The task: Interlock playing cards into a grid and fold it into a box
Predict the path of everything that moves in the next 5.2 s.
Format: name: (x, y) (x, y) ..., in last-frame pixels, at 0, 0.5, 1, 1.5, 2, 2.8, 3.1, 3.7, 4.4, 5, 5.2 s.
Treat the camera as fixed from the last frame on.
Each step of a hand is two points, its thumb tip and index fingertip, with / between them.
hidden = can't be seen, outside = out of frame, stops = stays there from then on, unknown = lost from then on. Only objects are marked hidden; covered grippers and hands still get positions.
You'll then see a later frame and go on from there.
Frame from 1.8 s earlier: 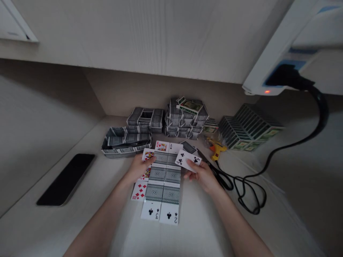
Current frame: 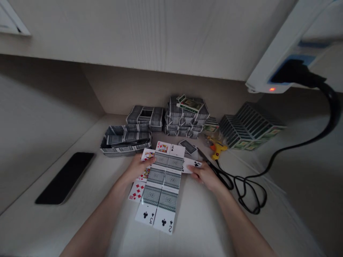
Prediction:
woven playing card grid: (161, 183) (162, 183) (162, 185) (161, 180) (162, 182) (163, 183) (163, 183) (163, 183) (160, 174) (154, 158) (154, 158)
four of clubs card: (191, 166) (191, 166) (190, 167) (188, 162) (188, 164) (189, 164) (189, 164) (190, 163) (184, 155) (172, 135) (173, 136)
left hand: (157, 160)/(158, 158) (158, 160)/(158, 159) (159, 160)/(159, 159) (156, 158)/(157, 157) (159, 160)/(158, 158) (160, 161)/(159, 159) (160, 161)/(160, 159) (160, 160)/(161, 159) (153, 155)/(154, 152) (140, 146)/(140, 144) (140, 146)/(140, 144)
right hand: (187, 166)/(189, 169) (185, 166)/(187, 170) (182, 166)/(186, 176) (186, 164)/(184, 162) (186, 166)/(184, 165) (186, 167)/(183, 167) (185, 167)/(183, 167) (185, 166)/(182, 166) (192, 160)/(192, 150) (199, 154)/(200, 155) (198, 154)/(197, 159)

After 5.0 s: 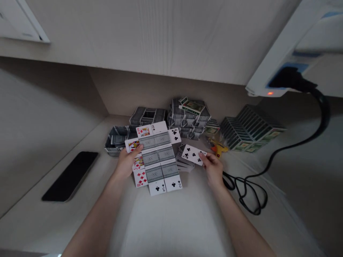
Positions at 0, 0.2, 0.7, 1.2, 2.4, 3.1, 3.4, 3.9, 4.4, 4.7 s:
woven playing card grid: (156, 157) (157, 157) (158, 159) (159, 161) (165, 169) (167, 169) (167, 169) (163, 164) (154, 150) (153, 150)
four of clubs card: (175, 136) (176, 137) (177, 139) (179, 141) (185, 151) (187, 150) (186, 149) (181, 144) (168, 126) (166, 126)
five of clubs card: (194, 155) (192, 153) (189, 156) (188, 160) (188, 167) (189, 167) (188, 165) (184, 158) (175, 139) (173, 139)
six of clubs card: hidden hidden hidden hidden hidden hidden hidden hidden (192, 149) (189, 155)
left hand: (144, 146)/(143, 144) (144, 146)/(144, 144) (147, 148)/(146, 145) (148, 149)/(147, 145) (155, 153)/(153, 150) (158, 154)/(157, 151) (157, 153)/(156, 150) (153, 150)/(150, 147) (141, 143)/(137, 140) (140, 143)/(136, 140)
right hand: (201, 154)/(202, 156) (200, 154)/(199, 159) (196, 156)/(196, 162) (193, 158)/(194, 164) (190, 163)/(187, 165) (189, 161)/(187, 168) (190, 159)/(188, 169) (191, 162)/(189, 152) (201, 154)/(200, 151) (196, 156)/(196, 156)

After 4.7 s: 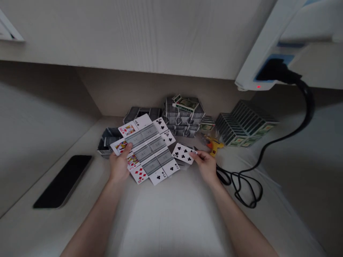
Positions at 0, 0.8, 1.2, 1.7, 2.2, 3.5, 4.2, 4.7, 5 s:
woven playing card grid: (148, 150) (153, 155) (153, 158) (155, 149) (154, 149) (159, 153) (162, 147) stops
four of clubs card: (160, 125) (170, 134) (172, 137) (171, 126) (171, 127) (177, 134) (182, 129) (185, 131) (184, 132)
five of clubs card: (168, 138) (174, 148) (175, 152) (177, 140) (175, 142) (180, 150) (184, 143) (185, 146) (185, 146)
six of clubs card: (184, 153) (185, 164) (184, 166) (188, 154) (186, 156) (186, 165) (190, 158) (189, 161) (188, 161)
left hand: (133, 144)/(130, 141) (140, 147)/(138, 144) (141, 148)/(139, 145) (138, 150)/(142, 144) (144, 153)/(144, 145) (148, 154)/(148, 146) (153, 164)/(156, 152) (156, 162)/(155, 153) (156, 162)/(155, 154)
right hand: (191, 154)/(192, 154) (190, 158)/(188, 158) (188, 159)/(187, 161) (191, 155)/(191, 161) (189, 160)/(189, 165) (185, 169)/(188, 175) (188, 157)/(187, 161) (188, 161)/(187, 164) (184, 160)/(185, 166)

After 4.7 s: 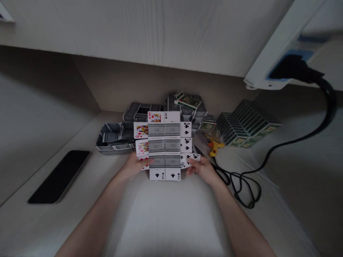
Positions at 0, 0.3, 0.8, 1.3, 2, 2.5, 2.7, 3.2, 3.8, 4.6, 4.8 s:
woven playing card grid: (164, 146) (164, 146) (164, 145) (165, 146) (165, 147) (165, 148) (167, 146) (167, 146) (169, 162) (166, 160) (168, 168)
four of clubs card: (186, 129) (186, 130) (185, 129) (187, 129) (187, 132) (189, 134) (188, 131) (189, 129) (194, 151) (187, 181) (183, 193)
five of clubs card: (186, 145) (186, 145) (185, 143) (187, 144) (186, 146) (188, 148) (188, 145) (189, 143) (190, 167) (170, 187) (166, 193)
six of clubs card: (190, 161) (189, 160) (188, 158) (189, 158) (187, 161) (187, 163) (190, 159) (190, 157) (186, 184) (151, 193) (149, 194)
left hand: (155, 160)/(155, 151) (156, 160)/(155, 152) (158, 159)/(157, 150) (159, 159)/(158, 150) (158, 161)/(158, 152) (159, 162)/(158, 152) (160, 160)/(161, 152) (159, 160)/(158, 156) (153, 176)/(157, 166) (145, 157)/(147, 148) (150, 162)/(152, 157)
right hand: (188, 160)/(187, 163) (185, 159)/(185, 165) (186, 159)/(183, 158) (184, 161)/(182, 159) (186, 161)/(183, 159) (184, 161)/(182, 163) (188, 156)/(184, 156) (181, 164)/(180, 159) (201, 150)/(191, 150) (198, 156)/(193, 152) (190, 158)/(188, 157)

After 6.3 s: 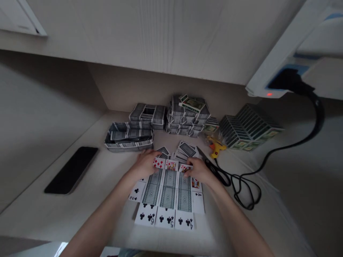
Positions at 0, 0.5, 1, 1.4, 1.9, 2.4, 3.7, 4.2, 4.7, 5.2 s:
left hand: (157, 170)/(163, 157) (182, 194)/(187, 185) (178, 193)/(187, 188) (177, 195)/(182, 193) (178, 190)/(184, 178) (179, 192)/(184, 181) (179, 215)/(185, 184) (180, 212)/(184, 186) (178, 213)/(182, 188) (177, 214)/(175, 173)
right hand: (185, 175)/(188, 170) (182, 171)/(184, 170) (188, 180)/(178, 171) (187, 192)/(178, 173) (188, 196)/(186, 175) (184, 196)/(182, 175) (177, 168)/(170, 161) (181, 171)/(175, 170) (183, 173)/(176, 176) (181, 184)/(172, 181)

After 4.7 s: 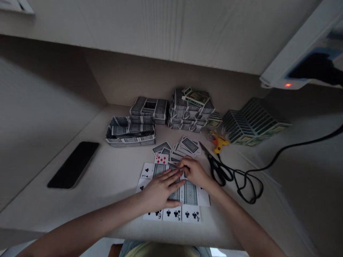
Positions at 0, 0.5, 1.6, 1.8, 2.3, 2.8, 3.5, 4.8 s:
left hand: (181, 207)/(185, 182) (180, 207)/(178, 168) unknown
right hand: (186, 168)/(179, 171) (184, 179)/(174, 176) (180, 184)/(176, 174) (184, 176)/(178, 175) (170, 157)/(165, 155) (168, 159)/(169, 160) (174, 161)/(171, 162) (170, 175)/(163, 168)

